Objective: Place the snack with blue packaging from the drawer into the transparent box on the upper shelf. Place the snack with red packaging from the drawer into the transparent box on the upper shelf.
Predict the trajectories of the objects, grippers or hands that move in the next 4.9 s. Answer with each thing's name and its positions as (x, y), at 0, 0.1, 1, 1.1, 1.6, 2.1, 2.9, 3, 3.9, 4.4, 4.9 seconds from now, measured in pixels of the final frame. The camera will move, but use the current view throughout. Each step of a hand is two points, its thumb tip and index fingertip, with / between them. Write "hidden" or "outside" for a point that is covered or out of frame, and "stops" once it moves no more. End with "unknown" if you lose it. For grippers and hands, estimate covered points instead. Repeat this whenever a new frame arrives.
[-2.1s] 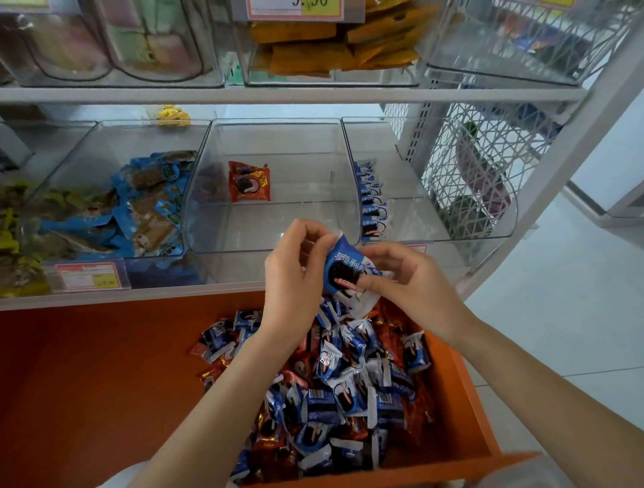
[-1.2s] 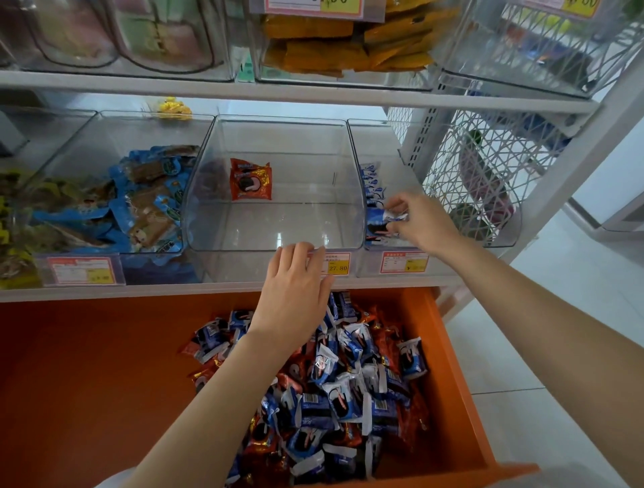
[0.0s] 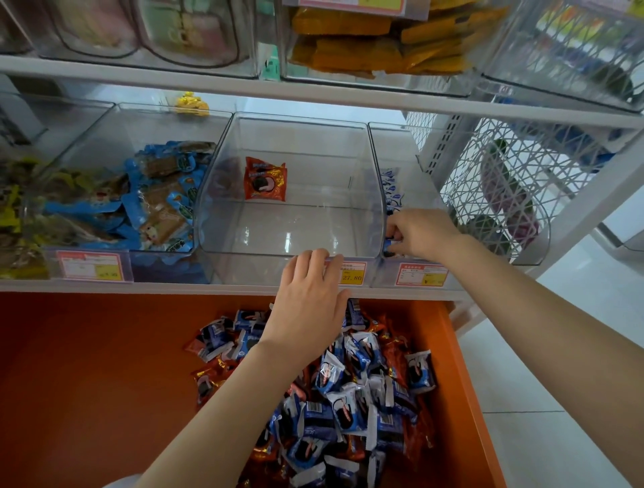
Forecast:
red cookie packet: hidden hidden hidden (309, 346) (309, 346) (312, 354) (327, 353) (332, 350) (369, 342) (357, 344) (361, 331)
red cookie packet: hidden hidden (299, 345) (299, 345) (299, 345) (297, 346) (304, 351) (306, 350) (331, 337) (326, 320) (287, 281)
left hand: (341, 293)/(334, 263) (342, 292)/(334, 263) (288, 365)/(306, 335) (278, 365)/(290, 337) (286, 346)/(279, 322) (299, 346)/(292, 332) (297, 358)/(294, 337) (301, 356)/(299, 335) (329, 316)/(336, 314) (343, 325)/(329, 293) (297, 287)/(284, 261)
right hand: (385, 244)/(388, 234) (386, 231)/(389, 227) (356, 355)/(341, 327) (343, 351)/(327, 323) (316, 349)/(307, 319) (327, 350)/(314, 336) (328, 356)/(335, 340) (331, 354)/(340, 336) (361, 357)/(364, 325) (356, 357)/(380, 318) (360, 338)/(369, 301)

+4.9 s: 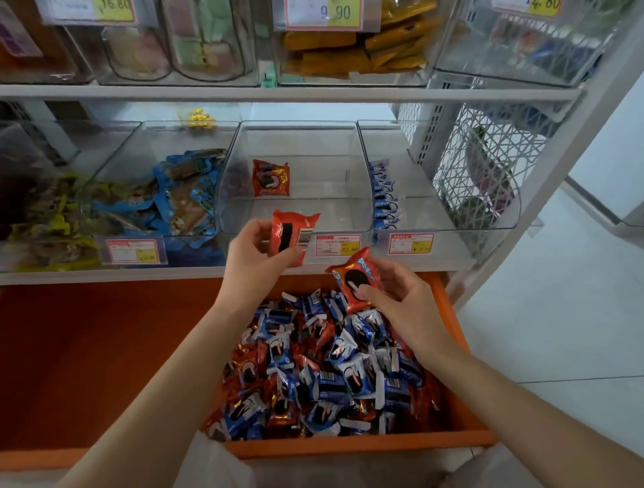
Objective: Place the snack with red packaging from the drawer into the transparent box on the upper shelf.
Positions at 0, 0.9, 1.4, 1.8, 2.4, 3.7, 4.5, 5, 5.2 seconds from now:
red cookie packet: (356, 280) (284, 195) (276, 189) (272, 187) (262, 182) (268, 182) stops
red cookie packet: (293, 236) (205, 210) (204, 210) (204, 210) (203, 202) (264, 214) (273, 195) (268, 193) (267, 193)
left hand: (302, 248)/(290, 229) (211, 217)/(202, 197) (209, 217)/(201, 198) (209, 216)/(200, 198) (216, 206)/(200, 194) (251, 214)/(250, 200) (264, 239)/(267, 233) stops
right hand: (355, 287)/(361, 257) (276, 192)/(282, 181) (268, 190)/(275, 176) (272, 185)/(268, 164) (256, 179)/(255, 164) (263, 215)/(268, 199) (268, 193)/(276, 182) (269, 191)/(270, 176) (272, 187)/(270, 172)

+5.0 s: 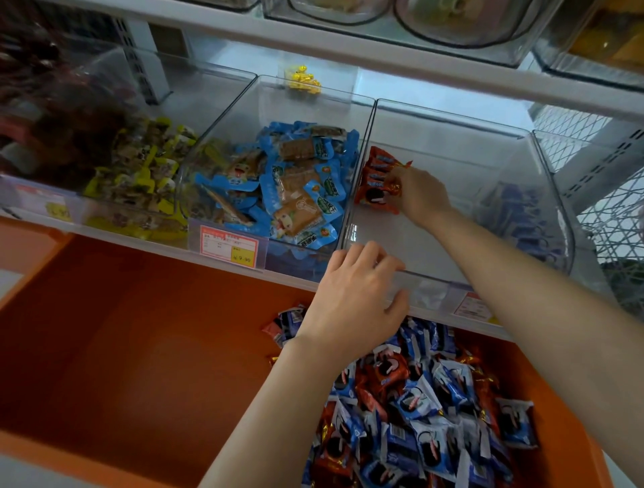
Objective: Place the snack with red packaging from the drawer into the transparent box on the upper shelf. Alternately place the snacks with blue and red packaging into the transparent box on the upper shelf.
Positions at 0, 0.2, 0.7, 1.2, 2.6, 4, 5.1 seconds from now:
blue cookie packet: (419, 399) (419, 399) (419, 399) (419, 399) (414, 399) (562, 407) outside
blue cookie packet: (399, 448) (399, 448) (399, 448) (399, 448) (408, 447) (606, 453) (586, 390)
left hand: (404, 284)/(397, 269) (405, 285)/(397, 269) (400, 285)/(395, 267) (403, 299)/(408, 256) (389, 450)/(406, 418) (561, 421)/(556, 372) (532, 356)/(513, 319)
right hand: (385, 195)/(388, 176) (390, 191)/(390, 171) (383, 206)/(382, 192) (457, 310)/(451, 281) (429, 399)/(422, 369) (547, 399)/(547, 371) (625, 352)/outside

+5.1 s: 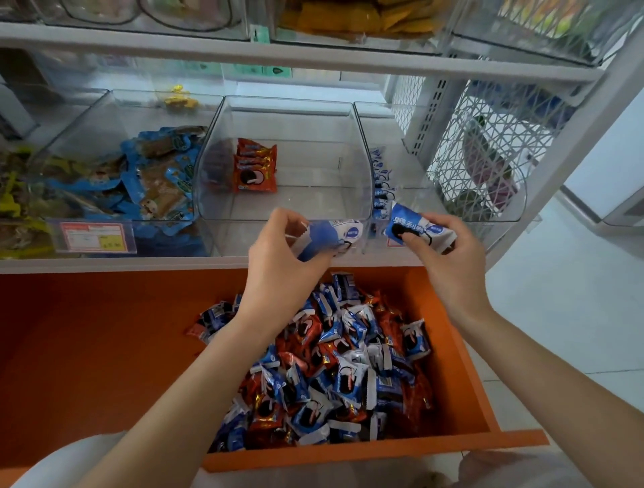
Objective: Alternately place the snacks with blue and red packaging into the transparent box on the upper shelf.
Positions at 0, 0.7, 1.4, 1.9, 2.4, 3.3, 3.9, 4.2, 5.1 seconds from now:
blue cookie packet: (418, 229) (389, 212) stops
blue cookie packet: (330, 238) (342, 227) (338, 219) (346, 226) (380, 244) (429, 193) (390, 217) (380, 233) (380, 233)
left hand: (333, 245)/(311, 220) (347, 237)/(337, 217) (344, 230)/(335, 212) (351, 234)/(341, 211) (358, 227)/(360, 224) (350, 243)/(344, 206) (348, 250)/(344, 221) (342, 262)/(339, 233) (301, 337)/(311, 302)
right hand: (405, 231)/(418, 214) (396, 222)/(391, 207) (386, 224)/(382, 215) (387, 188)/(380, 181) (383, 238)/(372, 221) (431, 196)/(435, 178) (398, 224)/(392, 221) (381, 196)/(401, 219) (369, 304)/(363, 293)

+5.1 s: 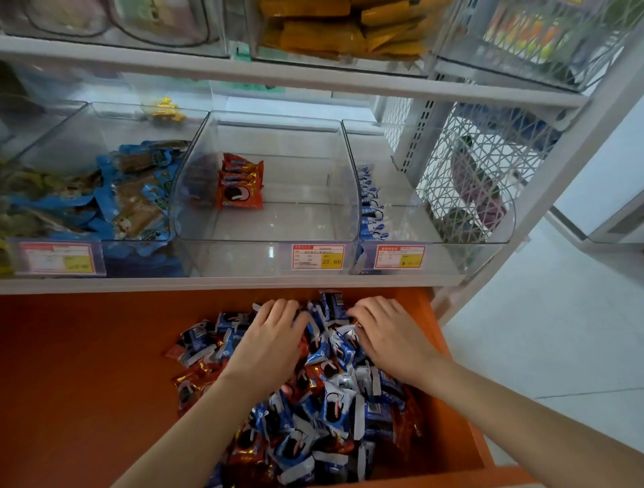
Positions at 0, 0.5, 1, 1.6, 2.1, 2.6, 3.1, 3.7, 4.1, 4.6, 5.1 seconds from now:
red cookie packet: (292, 342) (292, 342) (280, 338) (289, 323) (298, 322) (308, 365) (335, 399) (333, 350) (310, 319) (268, 247) (230, 206)
red cookie packet: hidden (280, 383) (280, 386) (276, 351) (275, 331) (280, 338) (271, 327) (285, 327) (268, 305) (203, 260) (132, 219)
left hand: (284, 364)/(294, 326) (277, 376)/(279, 348) (270, 383)/(287, 362) (275, 353)/(270, 342) (277, 334)/(278, 336) (285, 345)/(281, 339) (274, 301)/(278, 290) (290, 288)/(290, 296) (256, 265)/(261, 277) (218, 253)/(196, 235) (159, 212)/(130, 188)
right hand: (356, 328)/(350, 316) (313, 344)/(302, 321) (302, 349)/(285, 333) (297, 339)/(308, 323) (297, 340)/(319, 314) (314, 330)/(321, 307) (321, 351)/(314, 327) (320, 327)/(325, 299) (316, 308)/(315, 277) (294, 249)/(298, 225) (249, 212)/(253, 198)

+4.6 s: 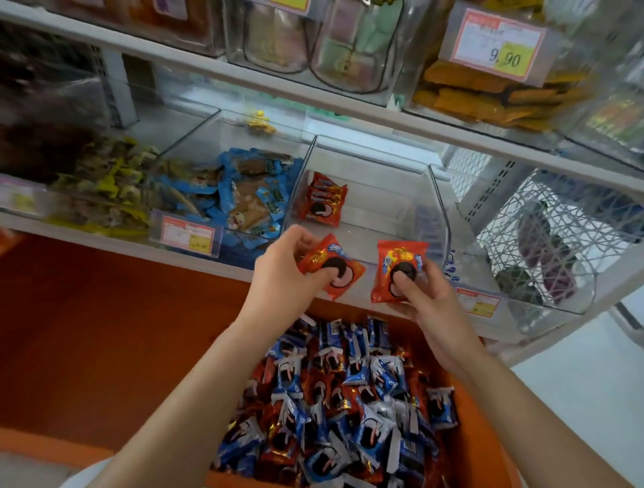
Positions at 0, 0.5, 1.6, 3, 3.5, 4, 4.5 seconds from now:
red cookie packet: (399, 271) (334, 224) (320, 212) hidden (317, 215) stops
red cookie packet: (333, 268) (284, 222) (276, 212) (316, 225) (362, 216) (325, 224) (321, 226)
left hand: (337, 264)/(324, 245) (292, 218)/(278, 194) (290, 210)/(276, 189) (290, 203)/(296, 216) (322, 259)/(324, 232) (320, 272)/(319, 257) (321, 272)/(319, 260)
right hand: (395, 274)/(397, 253) (335, 229)/(339, 218) (319, 211)/(322, 195) (333, 231)/(335, 212) (358, 219)/(375, 215) (325, 224)/(334, 213) (320, 222)/(333, 217)

